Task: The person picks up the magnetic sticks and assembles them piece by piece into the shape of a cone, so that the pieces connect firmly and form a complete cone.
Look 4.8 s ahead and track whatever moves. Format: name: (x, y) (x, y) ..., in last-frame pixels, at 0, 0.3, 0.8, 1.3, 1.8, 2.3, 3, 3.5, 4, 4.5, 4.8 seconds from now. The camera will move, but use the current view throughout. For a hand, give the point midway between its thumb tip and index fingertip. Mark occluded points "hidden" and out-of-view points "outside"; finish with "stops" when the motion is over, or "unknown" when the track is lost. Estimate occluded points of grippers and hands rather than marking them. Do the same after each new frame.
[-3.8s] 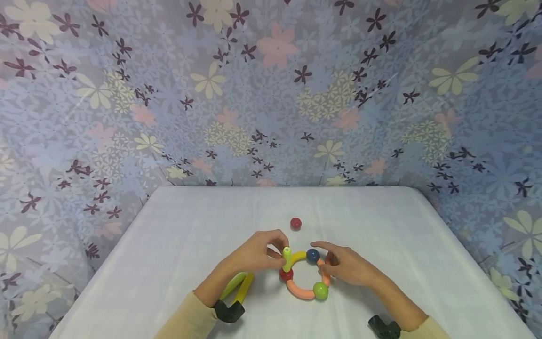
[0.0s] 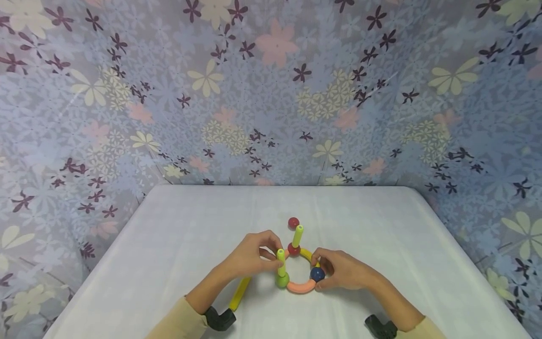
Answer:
light green magnetic stick: (298, 236) (298, 236) (297, 237) (307, 232) (307, 233) (307, 233) (313, 238) (318, 239) stops
light green magnetic stick: (281, 262) (282, 263) (281, 262) (282, 250) (282, 248) (281, 248) (281, 246) (285, 240) stops
yellow magnetic stick: (240, 293) (240, 293) (240, 293) (240, 293) (242, 285) (243, 284) (245, 273) (249, 272) (258, 266) (284, 260) (297, 259)
left hand: (289, 256) (291, 256) (273, 254) (259, 271) (259, 270) (259, 273) (262, 264) (266, 264) (272, 257) (294, 251) (305, 252)

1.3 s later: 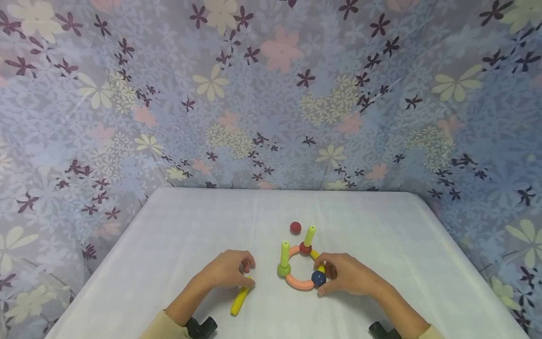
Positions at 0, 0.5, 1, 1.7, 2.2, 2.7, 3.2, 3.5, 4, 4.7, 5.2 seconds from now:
light green magnetic stick: (310, 236) (310, 238) (310, 237) (315, 243) (321, 244) stops
light green magnetic stick: (285, 254) (284, 253) (283, 252) (284, 251) (288, 244) stops
yellow magnetic stick: (241, 297) (244, 289) (244, 288) (246, 277) (251, 276) (260, 270) (286, 264) (299, 263) (309, 270) stops
left hand: (261, 275) (261, 274) (261, 277) (263, 268) (267, 268) (274, 261) (296, 256) (307, 256) (318, 263) (306, 245) (293, 239)

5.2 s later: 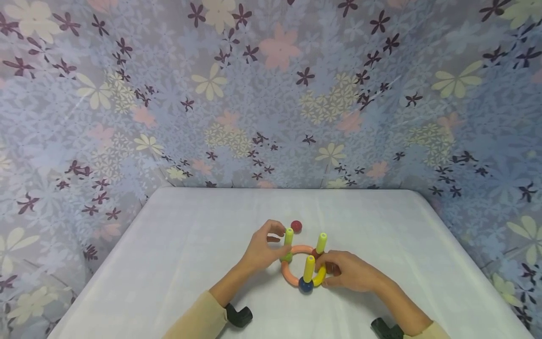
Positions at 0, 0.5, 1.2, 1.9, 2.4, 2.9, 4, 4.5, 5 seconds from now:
red magnetic ball: (296, 227) (296, 227) (296, 227) (296, 225) (297, 226) (299, 222) (288, 219) (286, 224) (286, 225)
right hand: (324, 275) (326, 277) (319, 231) (301, 223) (302, 224) (304, 222) (297, 219) (294, 224) (317, 225)

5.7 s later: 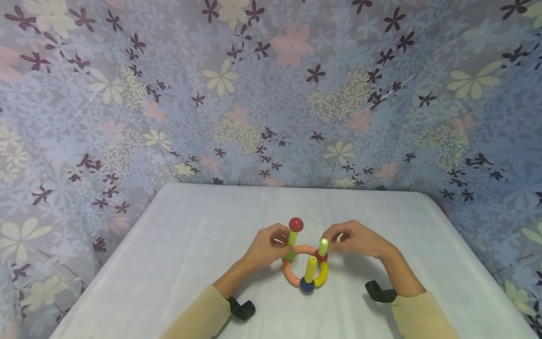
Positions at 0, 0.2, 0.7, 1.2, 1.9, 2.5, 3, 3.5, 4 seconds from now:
red magnetic ball: (296, 224) (296, 225) (297, 226) (305, 228) (309, 229) (309, 229) (310, 232) (310, 237) (311, 239)
right hand: (331, 244) (329, 245) (325, 244) (322, 244) (326, 241) (319, 273) (314, 268) stops

